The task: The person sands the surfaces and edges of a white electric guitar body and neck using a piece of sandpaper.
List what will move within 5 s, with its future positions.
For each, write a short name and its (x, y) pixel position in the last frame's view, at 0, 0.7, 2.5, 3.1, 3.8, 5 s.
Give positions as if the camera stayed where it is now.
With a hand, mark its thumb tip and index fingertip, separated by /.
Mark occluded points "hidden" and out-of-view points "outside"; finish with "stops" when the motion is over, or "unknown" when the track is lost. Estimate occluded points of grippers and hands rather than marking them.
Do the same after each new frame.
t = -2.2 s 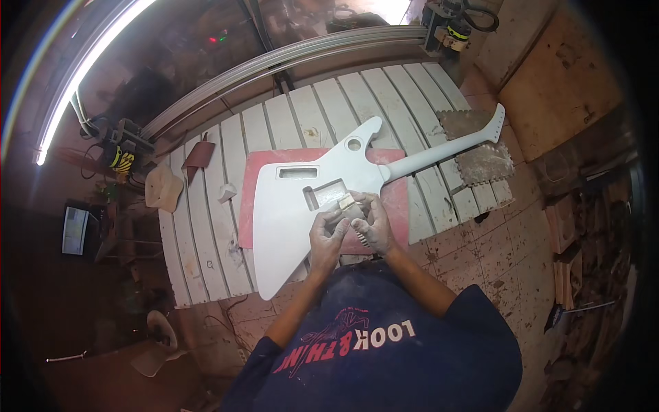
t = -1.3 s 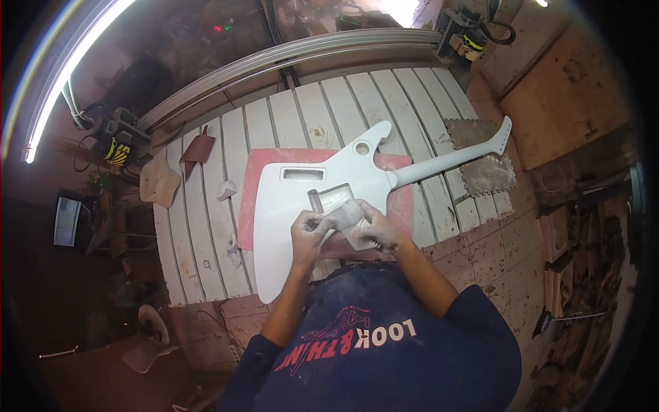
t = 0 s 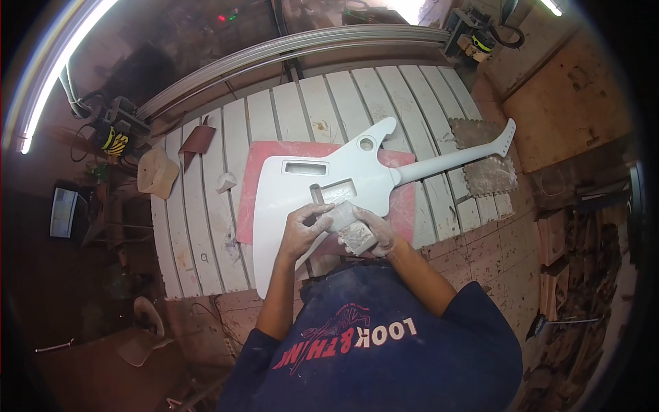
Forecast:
sandpaper-wrapped sanding block: (351, 229) (351, 155) (336, 179) (384, 170) (377, 174) (340, 165)
left hand: (329, 221)/(331, 207) (294, 185)/(273, 173) (295, 185)/(273, 174) (350, 195)/(332, 169) (344, 198)/(327, 175) (328, 193)/(313, 174)
right hand: (356, 208)/(337, 211) (343, 163)/(345, 148) (338, 181)/(331, 168) (380, 176)/(385, 158) (372, 182)/(376, 164) (339, 173)/(336, 159)

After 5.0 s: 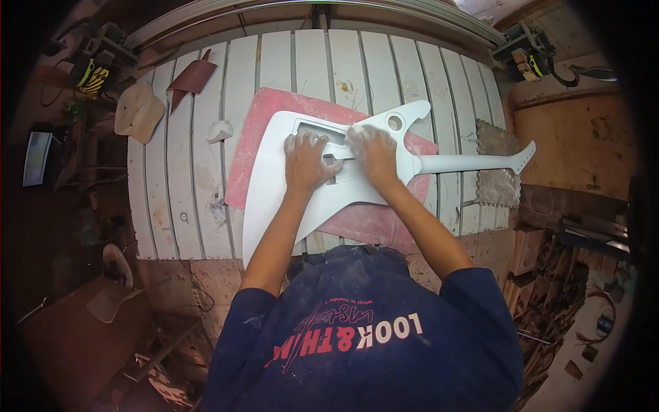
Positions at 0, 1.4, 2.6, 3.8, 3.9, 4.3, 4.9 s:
sandpaper-wrapped sanding block: (358, 136) (363, 123) (388, 153) (362, 124) (355, 143) stops
left hand: (338, 164)/(324, 138) (339, 164)/(325, 138) (356, 175)/(346, 139) (347, 170)/(331, 142) stops
right hand: (355, 145)/(355, 129) (355, 140)/(356, 123) (381, 165)/(385, 145) (353, 143)/(354, 128) (353, 151)/(351, 135) stops

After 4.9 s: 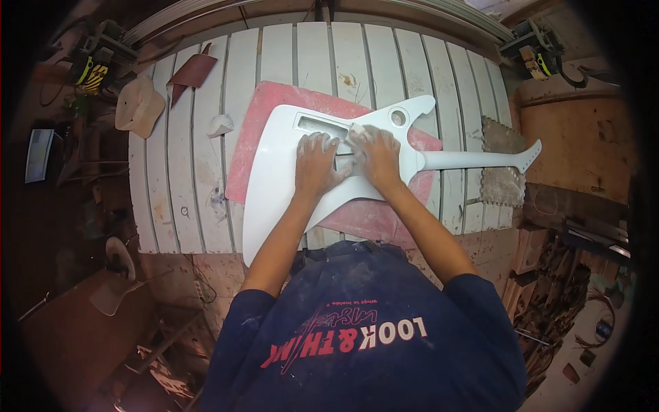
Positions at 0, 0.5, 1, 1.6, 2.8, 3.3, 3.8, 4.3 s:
sandpaper-wrapped sanding block: (359, 134) (366, 118) (359, 133) (366, 98) (367, 99) (368, 98) (346, 133) (369, 112)
left hand: (347, 165)/(335, 139) (349, 164)/(336, 137) (346, 164)/(336, 140) (416, 259)/(414, 236) (411, 257)/(413, 236) (411, 255)/(415, 238) (335, 154)/(326, 141) (325, 141)/(319, 128)
right hand: (357, 145)/(353, 130) (361, 135)/(359, 119) (358, 142)/(354, 125) (361, 108)/(365, 93) (360, 109)/(366, 94) (361, 110)/(367, 93) (347, 140)/(349, 125) (360, 129)/(361, 116)

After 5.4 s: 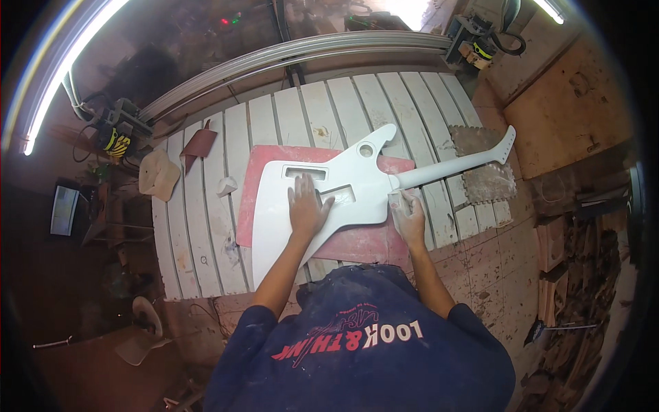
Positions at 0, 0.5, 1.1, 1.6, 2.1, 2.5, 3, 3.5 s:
sandpaper-wrapped sanding block: (399, 202) (398, 202) (287, 263) (275, 260) (276, 253) (269, 269) (275, 251) (286, 218)
left hand: (331, 198)/(306, 175) (306, 219)/(278, 203) (273, 217)/(267, 198) (268, 206)/(262, 188) (262, 209)/(263, 194) (263, 218)/(267, 199) stops
right hand: (394, 203)/(402, 192) (391, 206)/(399, 191) (295, 261)/(291, 253) (286, 255)/(286, 244) (276, 256)/(275, 244) (271, 268)/(268, 254) (272, 258)/(270, 242) (281, 226)/(283, 211)

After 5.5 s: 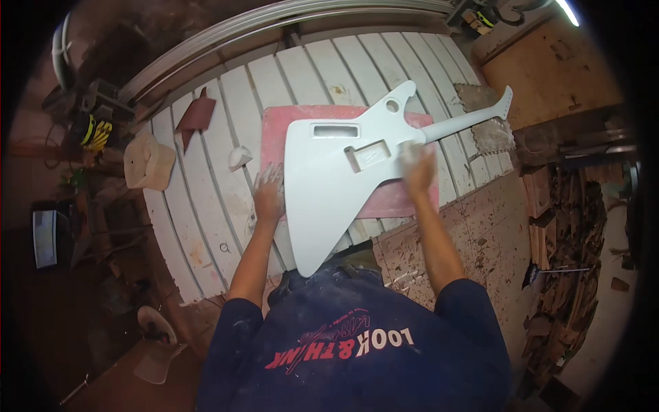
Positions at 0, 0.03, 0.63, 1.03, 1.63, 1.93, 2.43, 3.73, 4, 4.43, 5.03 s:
sandpaper-wrapped sanding block: (411, 153) (394, 161) (448, 146) (419, 184) (423, 183) (472, 160) (491, 155) (498, 101) (495, 107) stops
left hand: (284, 184)/(283, 167) (282, 184)/(280, 168) (289, 184)/(271, 170) (360, 192)/(338, 167) (388, 190)/(375, 162) (411, 173)/(398, 148) (467, 130)/(463, 111) (481, 127)/(469, 121) stops
right hand: (396, 162)/(402, 157) (382, 169)/(389, 163) (437, 144)/(447, 140) (413, 189)/(426, 180) (418, 188)/(428, 176) (466, 163)/(474, 154) (485, 161)/(494, 151) (492, 110)/(494, 104) stops

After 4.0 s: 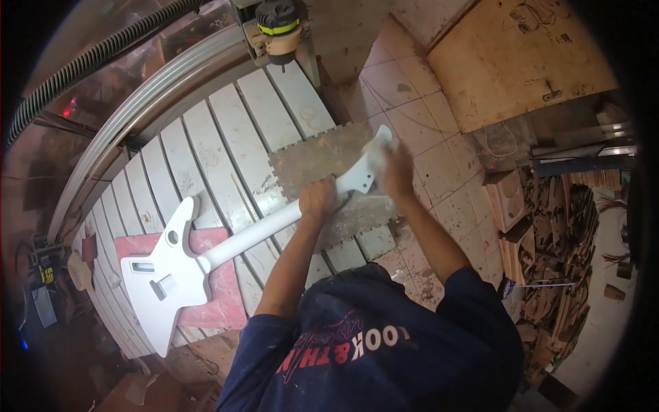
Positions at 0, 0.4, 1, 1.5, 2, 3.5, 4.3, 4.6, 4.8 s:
sandpaper-wrapped sanding block: (378, 153) (383, 149) (381, 149) (360, 181) (383, 138) (370, 225) stops
left hand: (349, 192)/(332, 185) (347, 191)/(332, 185) (352, 192)/(333, 185) (352, 192)/(331, 186) (350, 191)/(330, 186) (354, 177)/(336, 169) (335, 182)/(333, 160) (333, 184)/(327, 164) (313, 197)/(307, 176)
right hand: (371, 164)/(374, 149) (376, 166)/(379, 151) (373, 167)/(381, 153) (370, 173)/(372, 159) (379, 147)/(387, 135) (360, 232)/(373, 221) stops

